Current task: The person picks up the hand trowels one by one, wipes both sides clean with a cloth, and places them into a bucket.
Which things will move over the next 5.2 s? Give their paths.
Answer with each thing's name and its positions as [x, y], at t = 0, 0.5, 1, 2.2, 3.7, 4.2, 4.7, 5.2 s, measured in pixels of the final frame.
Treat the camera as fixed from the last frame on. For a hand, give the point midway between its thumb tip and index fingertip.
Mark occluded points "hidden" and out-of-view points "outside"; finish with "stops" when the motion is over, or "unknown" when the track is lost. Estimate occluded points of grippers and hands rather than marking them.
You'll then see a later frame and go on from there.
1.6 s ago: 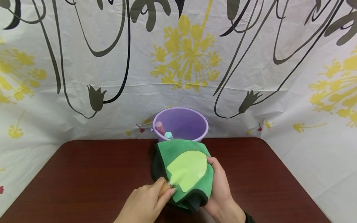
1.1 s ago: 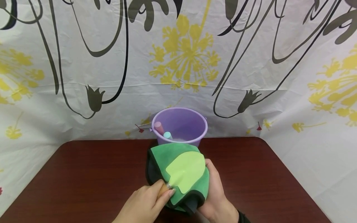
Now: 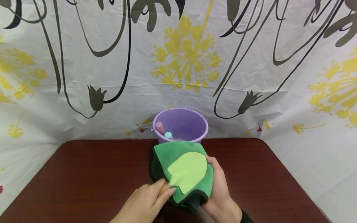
green cloth with black trim: [182, 173] [195, 164] [202, 162] [191, 166] [183, 173] [193, 167] [206, 161] [217, 156]
right hand: [199, 157] [211, 149] [218, 146] [207, 149] [201, 156] [210, 149] [224, 145] [237, 142]

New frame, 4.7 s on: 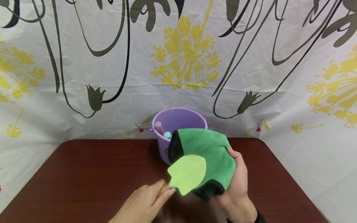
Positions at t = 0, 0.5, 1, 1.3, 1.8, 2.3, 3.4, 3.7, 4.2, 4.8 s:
green cloth with black trim: [205, 160] [216, 156] [216, 157] [212, 160] [188, 160] [182, 165] [186, 163] [192, 157] [194, 158] [183, 167]
right hand: [223, 144] [236, 142] [230, 149] [218, 158] [189, 169] [171, 181] [176, 175] [190, 165] [193, 165] [171, 181]

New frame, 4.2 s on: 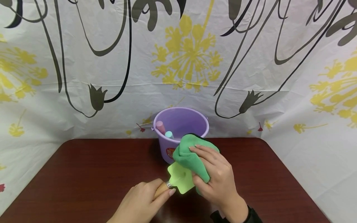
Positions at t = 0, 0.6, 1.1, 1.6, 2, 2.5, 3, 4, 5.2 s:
green cloth with black trim: [195, 158] [184, 167] [178, 172] [183, 168] [190, 161] [196, 161] [192, 160] [177, 172] [181, 167]
left hand: [168, 196] [166, 196] [160, 200] [167, 196] [169, 196] [168, 196] [167, 195] [158, 198] [164, 193]
right hand: [195, 165] [172, 181] [165, 188] [173, 180] [184, 171] [196, 164] [190, 167] [163, 187] [172, 183]

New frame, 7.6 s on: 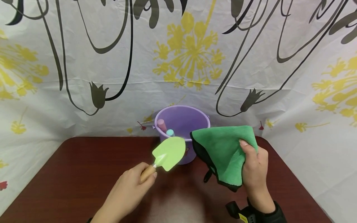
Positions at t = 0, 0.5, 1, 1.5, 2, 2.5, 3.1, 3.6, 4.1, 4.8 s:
light green hand trowel with wooden handle: [163, 159] [160, 148] [159, 123] [168, 113] [188, 118] [192, 123] [190, 128] [191, 132] [191, 134] [190, 136]
green cloth with black trim: [226, 154] [235, 152] [236, 152] [237, 152] [237, 152] [240, 151] [239, 149] [242, 147] [237, 150] [231, 153]
left hand: [157, 176] [154, 165] [151, 137] [160, 122] [179, 121] [185, 126] [185, 129] [186, 132] stops
right hand: [243, 149] [256, 146] [257, 145] [257, 143] [260, 148] [262, 146] [264, 143] [264, 140] [252, 137] [243, 139]

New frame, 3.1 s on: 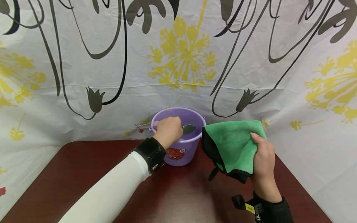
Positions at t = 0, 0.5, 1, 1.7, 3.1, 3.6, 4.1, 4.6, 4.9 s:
light green hand trowel with wooden handle: [186, 129] [187, 133] [187, 135] stops
green cloth with black trim: [233, 148] [236, 147] [231, 149] [226, 153] [231, 158] [235, 162] [239, 165] stops
right hand: [256, 142] [257, 139] [246, 136] [237, 139] [241, 150] [248, 154] [257, 158] [256, 161] [256, 161]

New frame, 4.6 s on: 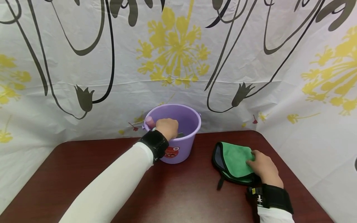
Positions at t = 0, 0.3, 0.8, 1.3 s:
right hand: [253, 157] [253, 157] [252, 154] [246, 144]

